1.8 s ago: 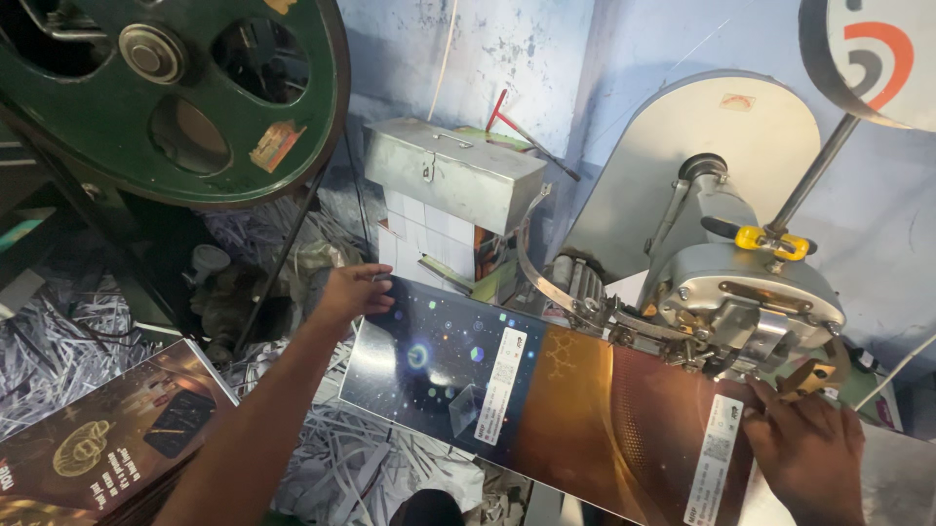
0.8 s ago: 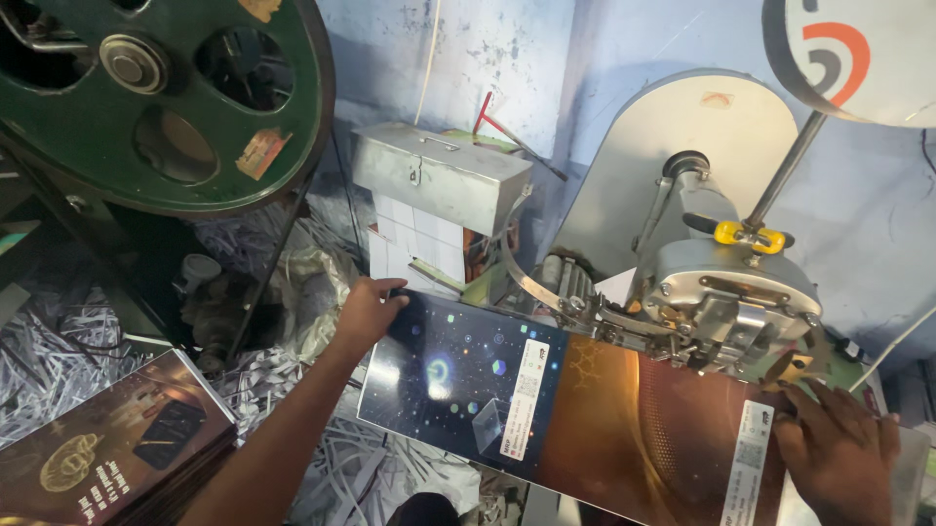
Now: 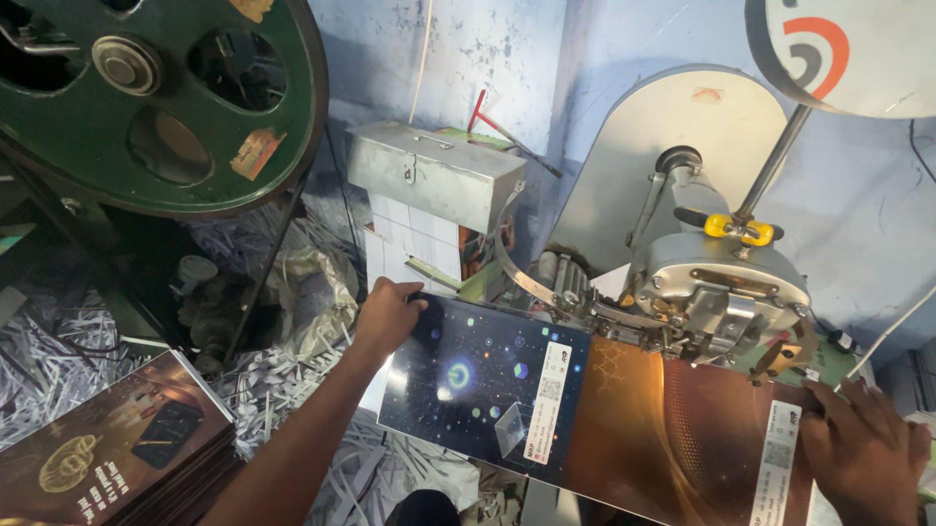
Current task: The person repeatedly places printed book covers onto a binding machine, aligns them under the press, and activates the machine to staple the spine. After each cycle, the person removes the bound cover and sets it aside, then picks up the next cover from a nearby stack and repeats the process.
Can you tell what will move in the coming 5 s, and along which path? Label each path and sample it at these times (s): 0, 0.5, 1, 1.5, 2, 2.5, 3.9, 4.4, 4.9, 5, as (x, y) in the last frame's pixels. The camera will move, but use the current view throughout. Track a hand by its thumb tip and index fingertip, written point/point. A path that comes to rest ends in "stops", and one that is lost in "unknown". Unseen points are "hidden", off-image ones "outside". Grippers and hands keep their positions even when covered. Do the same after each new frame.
blue and brown printed double notebook: (586, 418) (593, 418) (640, 423) (656, 430) (657, 429) (661, 433) (709, 447) (738, 457) (776, 466) (783, 467)
left hand: (424, 304)/(419, 284) (424, 310)/(411, 293) (448, 335)/(453, 314) (459, 339)/(466, 319) (463, 340)/(469, 317) (463, 344)/(470, 320) (507, 356)/(511, 331) (529, 364)/(537, 342) (562, 373)/(573, 352) (568, 375)/(579, 354)
right hand: (814, 422)/(823, 397) (784, 405)/(809, 391) (717, 399)/(729, 361) (735, 406)/(750, 369) (737, 409)/(744, 386) (720, 410)/(718, 375) (714, 395)/(732, 372) (692, 385)/(711, 359) (706, 393)/(727, 366) (710, 394)/(732, 368)

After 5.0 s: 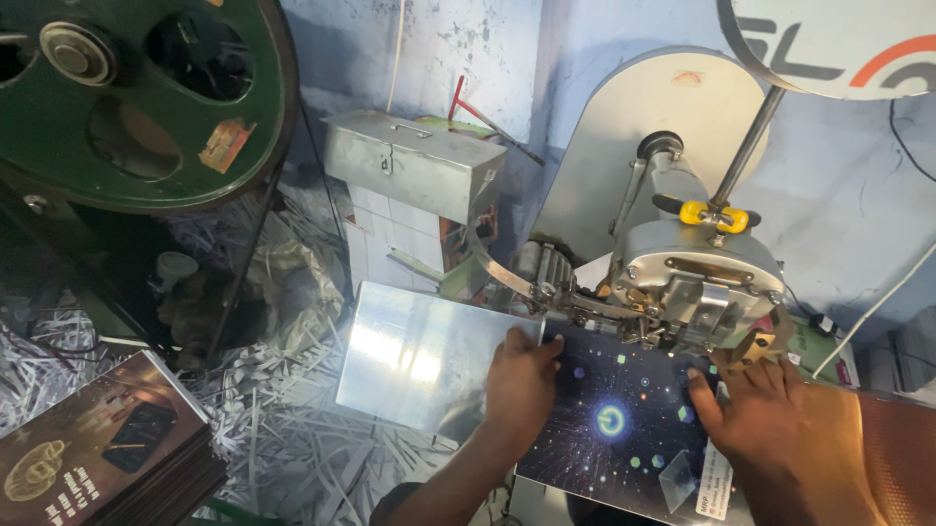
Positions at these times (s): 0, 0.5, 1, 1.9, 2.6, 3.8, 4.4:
blue and brown printed double notebook: (763, 450) (775, 453) (795, 459) (851, 478) (873, 484) (933, 513) outside
left hand: (551, 364)/(562, 342) (559, 366)/(568, 343) (574, 370)/(585, 350) (609, 406)/(616, 360) (617, 411)/(623, 365) (624, 422)/(625, 365) (665, 443)/(674, 399)
right hand: (693, 379)/(715, 352) (698, 381)/(721, 355) (687, 380)/(705, 351) (700, 387)/(718, 354) (707, 389)/(724, 366) (869, 474)/(858, 393) outside

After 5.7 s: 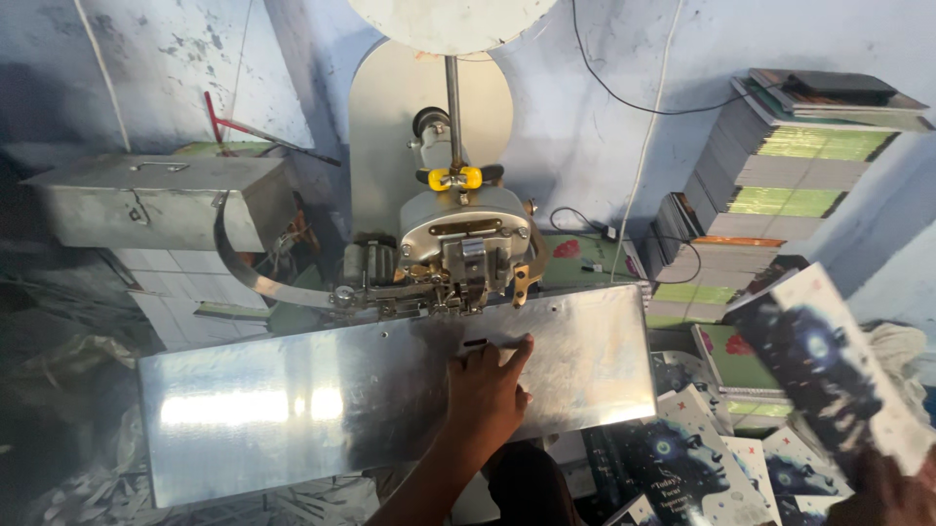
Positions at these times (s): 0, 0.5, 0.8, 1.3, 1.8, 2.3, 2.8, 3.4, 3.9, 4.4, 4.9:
blue and brown printed double notebook: (834, 387) (716, 462) (661, 451) (661, 451) (661, 451) (661, 451) (661, 451) (661, 451) hidden hidden hidden
left hand: (528, 397)/(530, 340) (525, 404)/(527, 342) (524, 399)/(526, 341) (525, 401)/(528, 342) (522, 403)/(525, 343) (491, 413)/(486, 371) (371, 399)/(367, 359) (283, 406)/(276, 371) (251, 421)/(236, 387) (243, 432)/(226, 399) (213, 461)/(192, 425)
right hand: (803, 462)/(841, 424) (712, 486)/(734, 427) (720, 463)/(755, 417) (720, 406)/(751, 368) (640, 348)/(653, 302) (590, 346)/(608, 301) (538, 352)/(564, 309) (438, 364)/(436, 331) (362, 369)/(349, 345) (302, 367)/(261, 345) (226, 381)/(204, 337)

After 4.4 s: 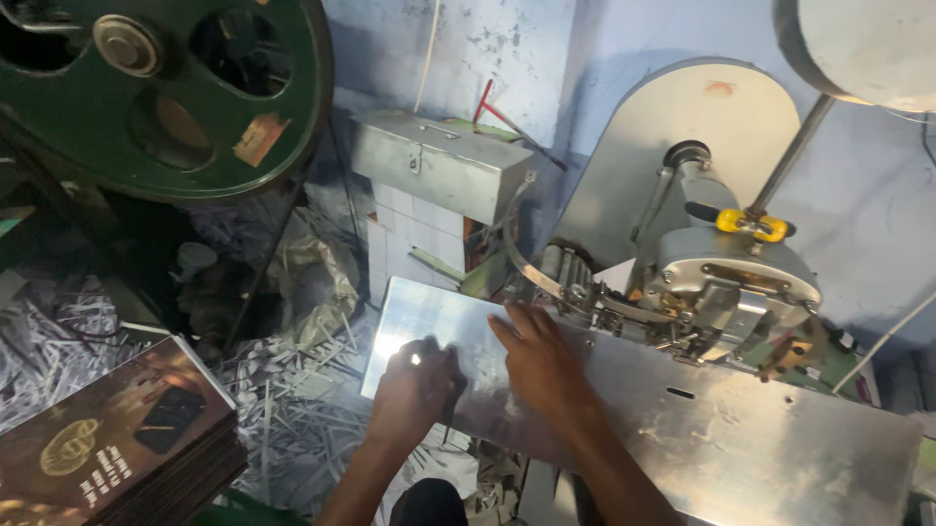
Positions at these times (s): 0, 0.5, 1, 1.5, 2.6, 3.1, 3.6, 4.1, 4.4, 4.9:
blue and brown printed double notebook: (76, 440) (76, 440) (76, 440) outside outside (30, 485) (31, 504) (24, 524) outside (52, 515)
left hand: (446, 383)/(444, 348) (418, 395)/(415, 358) (350, 415)/(341, 382) (229, 448)/(182, 405) (244, 467)/(234, 427) (292, 498)/(288, 452) (332, 513)/(300, 465) (279, 402)/(261, 380) (303, 389)/(296, 385) (299, 385)/(296, 390)
right hand: (516, 352)/(493, 317) (449, 334)/(448, 289) (440, 334)/(437, 289) (434, 333)/(434, 291) (419, 334)/(420, 294) (343, 428)/(342, 435) (345, 446)/(345, 417) (332, 461)/(331, 435) (355, 454)/(350, 428) (364, 456)/(372, 428)

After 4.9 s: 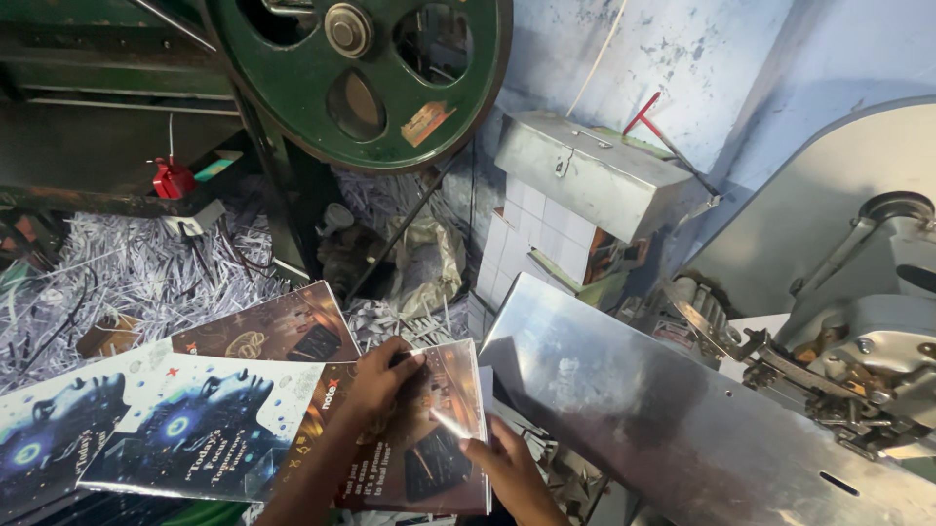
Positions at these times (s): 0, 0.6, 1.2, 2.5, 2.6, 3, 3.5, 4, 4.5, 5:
blue and brown printed double notebook: (297, 430) (308, 435) (379, 429) (458, 380) (462, 393) (463, 392) (449, 387) (437, 307) (476, 286) (520, 315)
left hand: (418, 359)/(413, 363) (435, 374)/(429, 373) (401, 344)/(385, 360) (226, 352)/(233, 328) (235, 340)/(239, 318) (258, 297)/(259, 276) (265, 266)/(265, 245) (254, 192)/(251, 171) (317, 180)/(317, 161) (384, 209)/(386, 195)
right hand: (467, 444)/(473, 418) (467, 485)/(467, 463) (563, 487)/(563, 449) (671, 444)/(644, 420) (683, 436)/(649, 413) (720, 438)/(708, 453) (689, 460)/(671, 453) (648, 419)/(629, 404) (664, 387)/(649, 380) (697, 382)/(689, 396)

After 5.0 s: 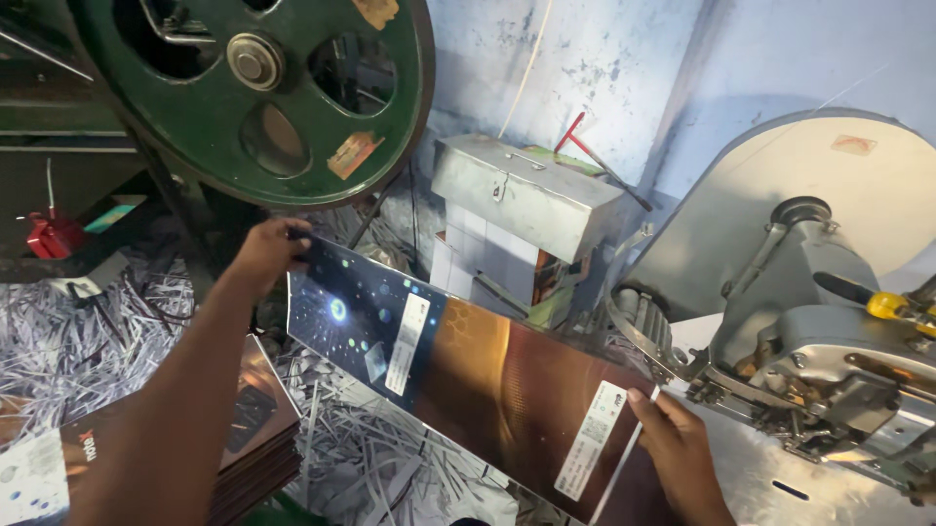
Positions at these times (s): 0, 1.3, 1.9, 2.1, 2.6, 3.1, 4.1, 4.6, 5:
blue and brown printed double notebook: (446, 359) (543, 417) (571, 434) (580, 436) (582, 436) (582, 440) (593, 447) stops
left hand: (307, 243)/(309, 228) (405, 291)/(410, 275) (435, 304)/(441, 288) (441, 304)/(446, 288) (441, 305)/(446, 289) (441, 307)/(447, 291) (450, 311)/(455, 295) (451, 317)/(455, 299) (452, 313)/(444, 286)
right hand: (636, 402)/(630, 415) (753, 448)/(760, 481) (808, 478)/(860, 488) (815, 487)/(840, 456) (817, 491)/(837, 456) (823, 492)/(840, 456) (838, 500)/(854, 463) (849, 508)/(864, 473) (848, 501)/(862, 465)

